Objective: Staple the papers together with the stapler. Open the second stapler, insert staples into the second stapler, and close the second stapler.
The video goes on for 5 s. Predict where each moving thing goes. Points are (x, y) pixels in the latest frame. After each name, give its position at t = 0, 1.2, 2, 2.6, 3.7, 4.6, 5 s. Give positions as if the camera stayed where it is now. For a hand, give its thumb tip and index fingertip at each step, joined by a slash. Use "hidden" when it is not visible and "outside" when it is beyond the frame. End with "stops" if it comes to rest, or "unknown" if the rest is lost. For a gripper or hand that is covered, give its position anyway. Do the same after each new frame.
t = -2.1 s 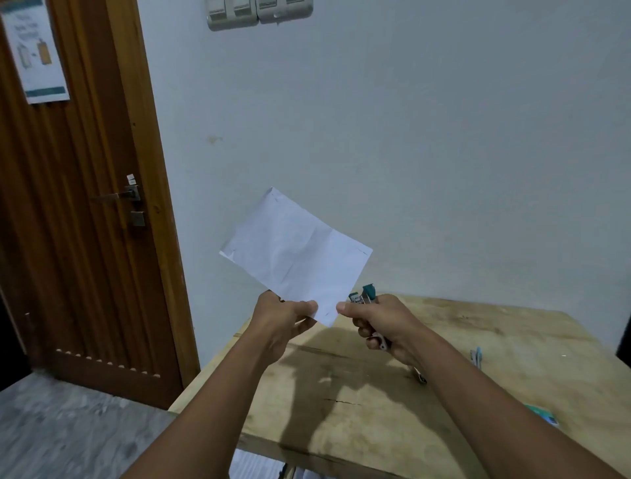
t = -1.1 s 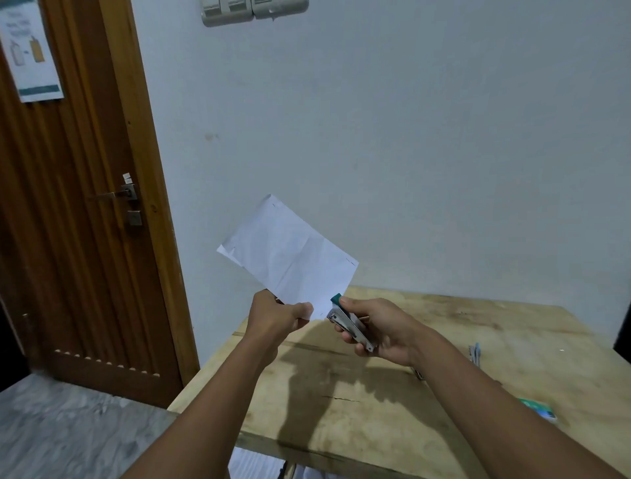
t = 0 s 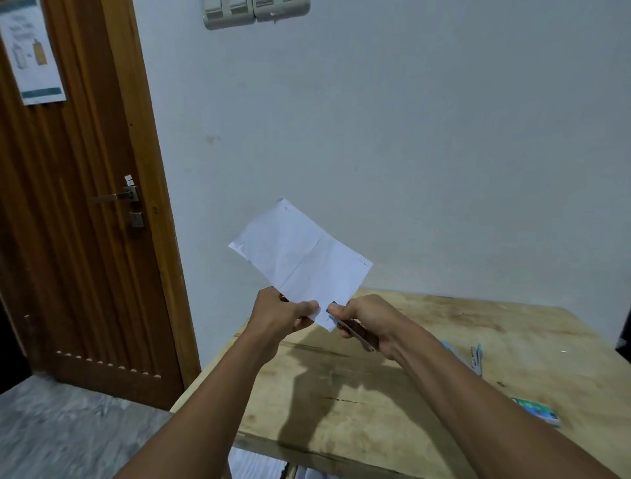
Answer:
white paper sheets: (300, 262) (271, 342) stops
green-tipped stapler: (352, 326) (320, 341) (339, 345) (342, 345) (342, 345) hidden hidden
yellow-tipped stapler: (419, 362) (419, 362) (419, 362) (419, 362) (416, 361) (401, 329) (390, 308)
left hand: (318, 310)/(308, 307) (236, 346)/(221, 349) (286, 331)/(272, 318) (345, 355)/(341, 361) (403, 342)/(392, 337) (398, 325)/(391, 321) (349, 307)/(352, 309)
right hand: (328, 309)/(330, 317) (312, 357)/(324, 346) (335, 338)/(342, 340) (338, 338)/(348, 342) (425, 346)/(427, 351) (403, 303)/(406, 310) (430, 310)/(424, 306)

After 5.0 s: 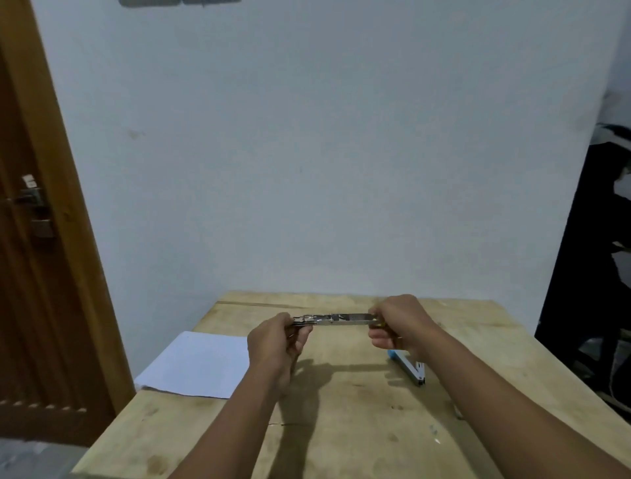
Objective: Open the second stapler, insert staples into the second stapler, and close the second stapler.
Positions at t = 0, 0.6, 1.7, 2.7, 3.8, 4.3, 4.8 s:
yellow-tipped stapler: (335, 320) (356, 346) (362, 347) (353, 349) (350, 336) (372, 333) (404, 325)
left hand: (293, 322)/(296, 323) (319, 315)/(327, 321) (334, 319)/(334, 331) (333, 325)/(330, 332) (325, 328)/(334, 327) (347, 331)/(372, 330) (385, 362)/(403, 382)
right hand: (375, 318)/(369, 315) (353, 357)/(335, 319) (363, 352)/(356, 326) (361, 363)/(352, 340) (369, 345)/(361, 339) (403, 340)/(387, 333) (430, 331)/(410, 320)

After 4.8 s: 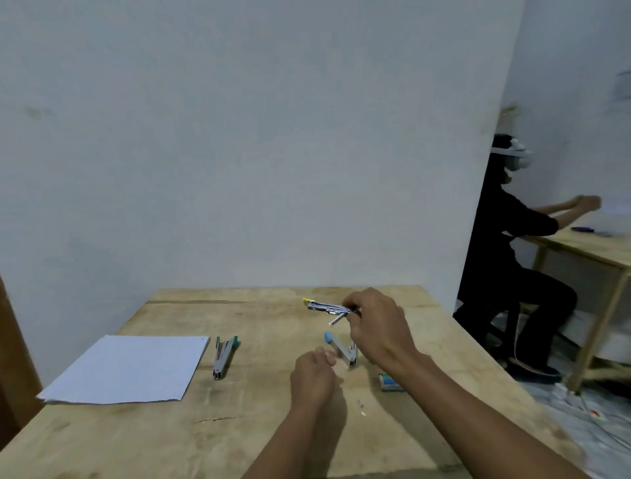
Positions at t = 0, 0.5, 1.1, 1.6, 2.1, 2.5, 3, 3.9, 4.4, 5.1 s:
yellow-tipped stapler: (335, 310) (353, 334) (278, 335) (299, 389) (312, 402) (312, 406) (320, 406) (295, 399) stops
small green and blue staple box: (390, 382) (390, 382) (390, 382) (390, 382) (390, 382) (390, 382) (390, 382) (400, 378) (401, 383) (403, 384)
left hand: (318, 347)/(334, 363) (318, 323)/(333, 338) (279, 298)/(280, 288) (294, 383)/(306, 378) (311, 393)/(318, 377) (299, 402)/(305, 396) (307, 383)/(316, 361) (390, 382)/(385, 371) (373, 382)/(377, 374) (363, 372)/(372, 374)
right hand: (358, 314)/(341, 305) (364, 338)/(354, 330) (312, 354)/(303, 345) (350, 401)/(340, 408) (332, 400)/(323, 389) (328, 397)/(323, 393) (335, 391)/(327, 378) (391, 357)/(408, 377) (396, 367)/(421, 384) (399, 367)/(419, 387)

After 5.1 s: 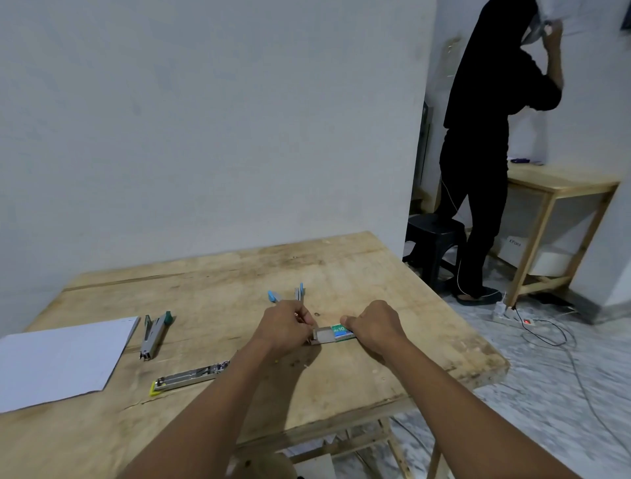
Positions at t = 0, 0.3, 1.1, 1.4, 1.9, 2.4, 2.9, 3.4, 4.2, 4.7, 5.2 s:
yellow-tipped stapler: (205, 373) (205, 373) (205, 373) (205, 373) (205, 373) (205, 373) (205, 373) (205, 373) (205, 373) (218, 376) (216, 373)
small green and blue staple box: (338, 333) (337, 333) (337, 333) (334, 335) (327, 339) (325, 339) (321, 341) (314, 344) (314, 344) hidden hidden
strip of staples: hidden hidden (293, 297) hidden hidden hidden hidden hidden (240, 312) (258, 344) (248, 359)
left hand: (305, 327)/(313, 326) (298, 328)/(318, 329) (299, 310)/(303, 304) (294, 316)/(300, 328) (321, 330)/(302, 336) (307, 321)/(308, 331) (294, 320)/(292, 322) (250, 318)/(261, 311) (232, 304)/(232, 320) (229, 354)/(231, 334) (235, 364)/(239, 358)
right hand: (342, 315)/(362, 331) (341, 316)/(362, 331) (341, 316)/(363, 331) (340, 317)/(363, 331) (331, 320)/(345, 332) (330, 321)/(334, 329) (328, 322)/(337, 331) (322, 307)/(328, 311) (241, 315)/(244, 306) (266, 341)/(263, 344) (256, 351)/(252, 355)

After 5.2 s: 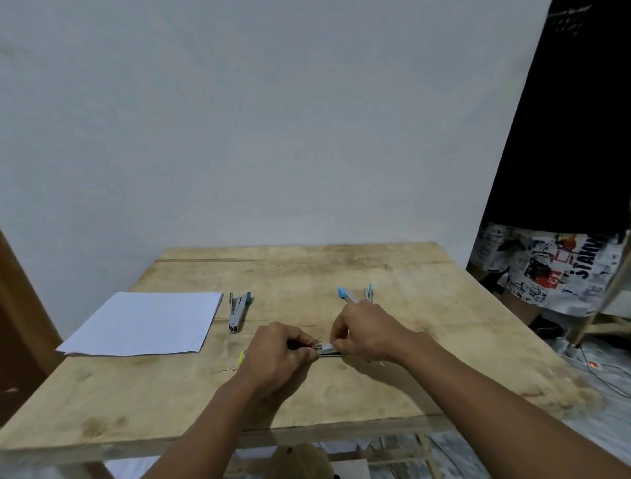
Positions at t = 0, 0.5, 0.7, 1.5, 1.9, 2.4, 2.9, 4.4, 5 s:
yellow-tipped stapler: (320, 352) (317, 349) (317, 351) (319, 352) (321, 352) (323, 355) (318, 354) (321, 348) (336, 345)
left hand: (315, 349)/(318, 344) (315, 347)/(319, 345) (315, 349)/(319, 345) (314, 350)/(319, 345) (313, 351)/(318, 344) (313, 351)/(318, 345) (314, 351)/(317, 346) (314, 341)/(312, 331) (317, 348)/(321, 341)
right hand: (337, 340)/(330, 344) (334, 341)/(331, 345) (334, 340)/(330, 344) (327, 340)/(319, 341) (347, 334)/(316, 346) (359, 334)/(324, 348) (320, 336)/(318, 344) (337, 353)/(335, 325) (338, 353)/(336, 340)

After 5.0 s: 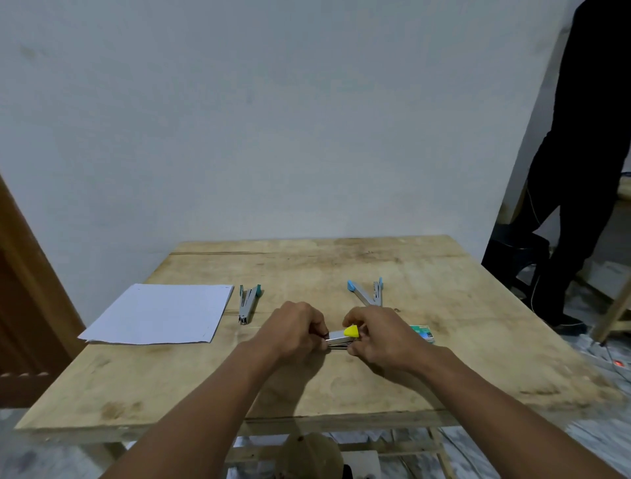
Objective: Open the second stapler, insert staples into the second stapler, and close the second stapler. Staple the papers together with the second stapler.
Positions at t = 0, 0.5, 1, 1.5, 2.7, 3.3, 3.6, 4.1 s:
white paper sheets: (162, 313) (162, 313) (162, 313) (162, 313) (164, 320) (174, 253) (217, 238) (207, 240)
yellow-tipped stapler: (340, 338) (339, 337) (319, 312) (282, 299) (183, 274) (241, 242) (282, 231) (291, 232)
left hand: (325, 340)/(329, 334) (326, 343)/(327, 336) (311, 328)/(316, 323) (284, 313)/(292, 312) (129, 327)/(146, 316) (144, 263)/(143, 247) (172, 259)/(185, 251) (166, 229)/(174, 208)
right hand: (346, 346)/(343, 333) (346, 345)/(343, 336) (335, 307)/(336, 286) (273, 276)/(306, 290) (185, 284)/(193, 278) (211, 250)/(211, 250) (255, 237)/(250, 231) (257, 240)/(266, 240)

